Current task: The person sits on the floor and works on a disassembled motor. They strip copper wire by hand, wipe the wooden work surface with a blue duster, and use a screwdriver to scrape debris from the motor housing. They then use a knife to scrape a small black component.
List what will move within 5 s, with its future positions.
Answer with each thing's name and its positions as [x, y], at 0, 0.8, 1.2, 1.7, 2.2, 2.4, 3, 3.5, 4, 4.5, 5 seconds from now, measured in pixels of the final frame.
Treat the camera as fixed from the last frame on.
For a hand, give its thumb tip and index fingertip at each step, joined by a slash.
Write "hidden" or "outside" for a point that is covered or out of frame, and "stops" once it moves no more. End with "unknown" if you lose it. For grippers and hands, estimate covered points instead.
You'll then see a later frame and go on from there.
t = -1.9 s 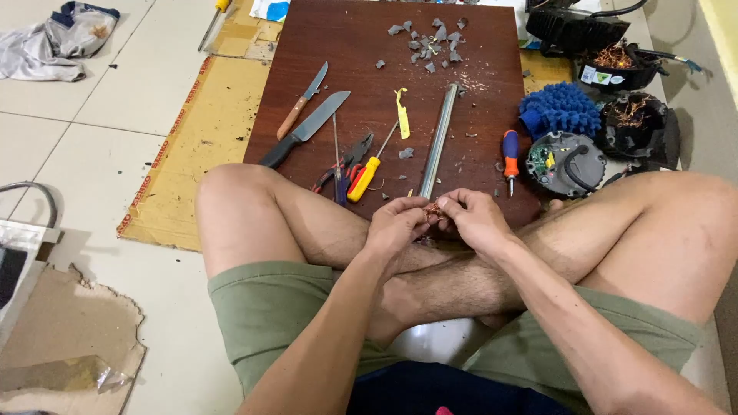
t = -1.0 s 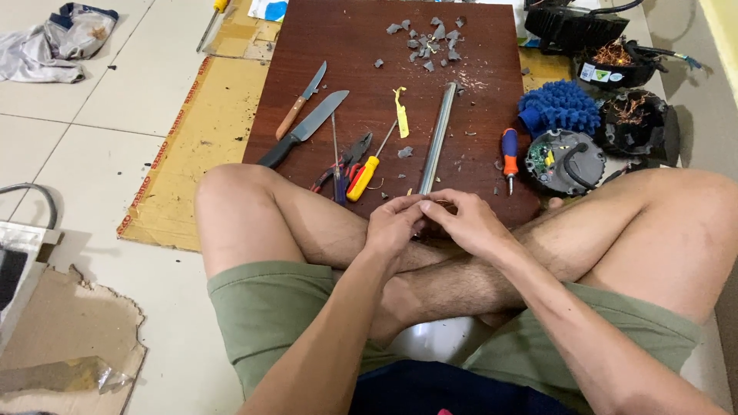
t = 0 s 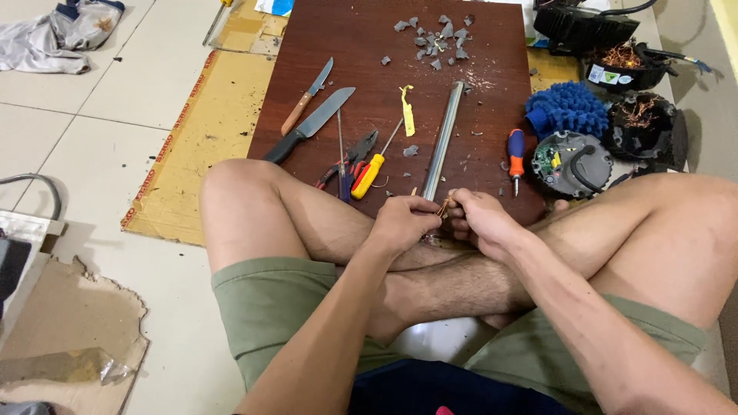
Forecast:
small black coil core: [435, 218] [430, 213] [431, 216] [409, 204] [430, 213] [428, 211] [428, 212] [416, 206] [419, 207] [421, 202] [424, 204]
copper wire strand: [444, 207] [445, 200] [445, 197] [448, 198] [450, 200] [444, 209] [445, 207] [447, 191] [478, 191] [440, 209] [443, 200]
left hand: [441, 223]/[438, 210] [438, 221]/[428, 205] [435, 222]/[433, 209] [418, 191]/[411, 183] [433, 206]/[427, 207] [429, 200]/[425, 209] [430, 207]/[426, 199] [419, 190]/[415, 190] [419, 191]/[418, 193] [422, 191]/[420, 195] [423, 193]/[423, 197]
right hand: [450, 194]/[453, 203] [435, 211]/[432, 203] [443, 207]/[441, 210] [434, 206]/[436, 214] [461, 179]/[460, 185] [446, 187]/[442, 177] [450, 195]/[445, 200] [464, 186]/[472, 195] [500, 169]/[506, 183] [439, 215]/[444, 214] [447, 199]/[448, 202]

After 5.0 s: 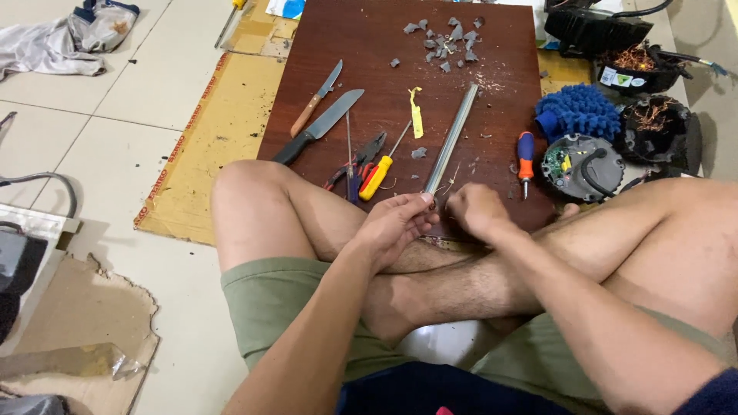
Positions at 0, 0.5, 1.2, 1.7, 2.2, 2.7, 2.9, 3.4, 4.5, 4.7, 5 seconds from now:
small black coil core: [431, 205] [431, 200] [428, 207] [430, 218] [434, 224] [432, 225] [432, 226] [435, 223] [426, 218] [430, 217] [433, 224]
copper wire strand: [450, 202] [511, 183] [658, 117] [670, 122] [670, 122] hidden hidden hidden hidden hidden hidden
long copper wire strand: hidden hidden hidden [456, 204] [438, 227] [441, 226] [452, 250] [441, 223] [440, 205] [439, 210] [439, 212]
left hand: [430, 195]/[430, 199] [430, 192]/[429, 198] [426, 203]/[431, 207] [427, 223]/[429, 210] [439, 231]/[432, 212] [434, 235]/[434, 214] [435, 234]/[435, 215] [440, 232]/[435, 217] [430, 219]/[423, 206] [434, 221]/[426, 208] [439, 229]/[432, 217]
right hand: [454, 201]/[455, 204] [520, 154]/[525, 156] outside/[733, 80] [571, 125]/[567, 124] [442, 224]/[436, 219] [444, 213]/[440, 223] [443, 232]/[442, 229] [443, 226]/[440, 225] [512, 179]/[516, 188] [456, 200]/[458, 196] [447, 221]/[444, 223]

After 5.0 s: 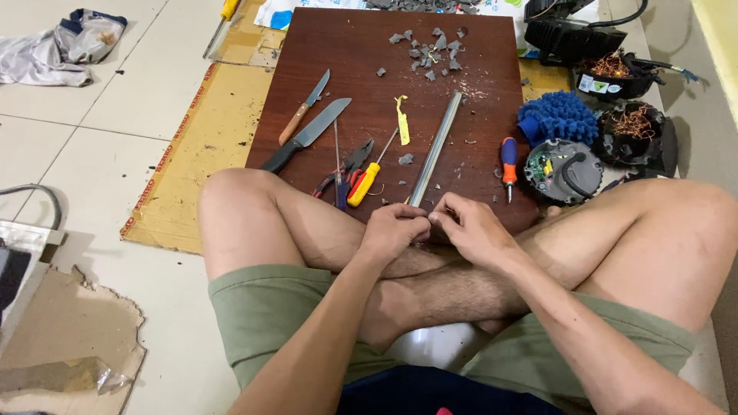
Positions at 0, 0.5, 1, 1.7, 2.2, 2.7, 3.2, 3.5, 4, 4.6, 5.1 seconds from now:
small black coil core: [426, 222] [418, 216] [416, 208] [416, 213] [405, 205] [426, 222] [420, 212] [426, 217] [408, 208] [428, 213] [427, 219]
long copper wire strand: [431, 210] [431, 212] [431, 215] [427, 218] [424, 221] [427, 215] [430, 208] [450, 210] [443, 211] stops
left hand: [431, 227]/[424, 216] [424, 222]/[419, 211] [416, 208]/[414, 202] [423, 210]/[416, 209] [407, 197]/[402, 193] [433, 219]/[428, 211] [421, 206]/[415, 202] [438, 224]/[433, 214] [413, 203]/[408, 197] [430, 218]/[429, 210] [433, 222]/[431, 216]
right hand: [438, 219]/[436, 221] [451, 200]/[445, 211] [445, 194]/[442, 203] [441, 212]/[451, 221] [435, 223]/[443, 238] [488, 173]/[490, 185] [434, 217]/[427, 220] [447, 190]/[447, 203] [441, 219]/[449, 229] [439, 205]/[433, 210] [446, 205]/[444, 215]

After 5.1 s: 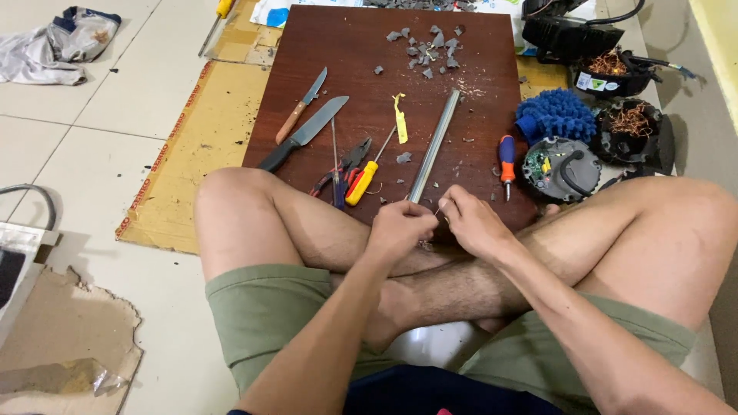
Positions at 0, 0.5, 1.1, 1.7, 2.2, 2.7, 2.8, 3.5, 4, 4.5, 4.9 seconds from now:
small black coil core: [427, 219] [417, 207] [427, 212] [425, 212] [412, 212] [416, 223] [417, 223] [423, 223] [425, 228] [437, 235] [417, 217]
long copper wire strand: [439, 213] [465, 240] [434, 211] [438, 213] hidden hidden hidden [437, 222] [441, 218] [460, 211] [433, 217]
left hand: [432, 222]/[430, 216] [427, 211]/[420, 202] [423, 217]/[425, 209] [434, 223]/[426, 215] [414, 208]/[411, 201] [425, 223]/[424, 216] [425, 224]/[423, 216] [424, 225]/[419, 219] [428, 225]/[427, 220] [443, 235]/[436, 228] [422, 215]/[417, 207]
right hand: [445, 205]/[444, 215] [441, 210]/[437, 221] [439, 203]/[432, 202] [440, 221]/[439, 219] [424, 236]/[424, 230] [440, 222]/[446, 231] [437, 229]/[448, 234] [434, 224]/[424, 231] [442, 214]/[446, 219] [479, 181]/[481, 193] [437, 225]/[433, 233]

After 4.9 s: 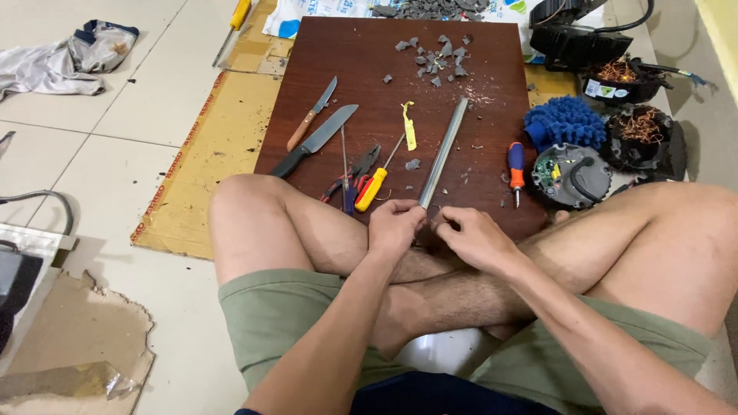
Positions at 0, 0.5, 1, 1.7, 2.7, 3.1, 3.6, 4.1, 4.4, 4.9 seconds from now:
small black coil core: [421, 218] [430, 215] [428, 220] [419, 204] [428, 219] [432, 218] [424, 206] [425, 213] [420, 204] [416, 201]
long copper wire strand: [437, 218] [445, 219] [448, 229] [458, 198] [448, 219] [451, 217] [450, 196] [480, 199] [485, 198] [522, 167]
left hand: [426, 216]/[421, 209] [429, 215]/[428, 209] [428, 217]/[427, 211] [423, 202]/[420, 197] [437, 221]/[433, 217] [434, 219]/[430, 211] [423, 211]/[422, 202] [431, 212]/[430, 204] [429, 200]/[424, 197] [417, 191]/[412, 188]
right hand: [441, 226]/[437, 234] [448, 207]/[444, 216] [445, 213]/[441, 227] [482, 177]/[489, 188] [454, 220]/[454, 226] [438, 216]/[446, 229] [473, 182]/[470, 188] [496, 155]/[505, 179] [509, 160]/[517, 172] [533, 149]/[543, 146]

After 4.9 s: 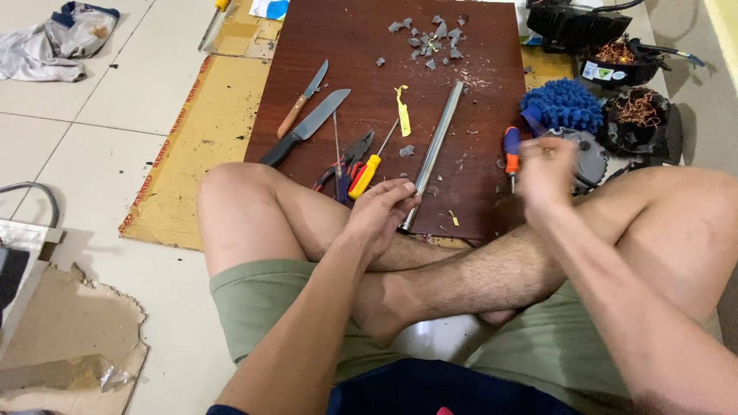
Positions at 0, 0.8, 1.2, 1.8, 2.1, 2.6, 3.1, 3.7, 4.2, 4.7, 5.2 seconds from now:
small black coil core: [412, 196] [413, 199] [413, 205] [422, 203] [415, 196] [412, 194] [415, 199] [461, 184] [485, 182] [414, 195] [419, 203]
long copper wire strand: [519, 161] [475, 173] [492, 182] [440, 202] [445, 206] [440, 233] [595, 125] [648, 105] stops
left hand: [412, 186]/[407, 183] [419, 195]/[414, 190] [420, 205]/[415, 197] [424, 200]/[420, 193] [410, 190]/[411, 189] [404, 187]/[411, 188] [407, 192]/[416, 195] [459, 174]/[457, 182] [486, 176]/[481, 182] [416, 196]/[412, 195] [423, 214]/[419, 209]
right hand: [530, 142]/[541, 140] [516, 149]/[520, 166] [560, 156]/[558, 169] [425, 214]/[427, 204] [445, 197]/[439, 209] [434, 252]/[436, 250] [591, 125]/[589, 126] [539, 136]/[543, 115] [500, 177]/[485, 182] [469, 229]/[478, 219] [465, 225]/[456, 226]

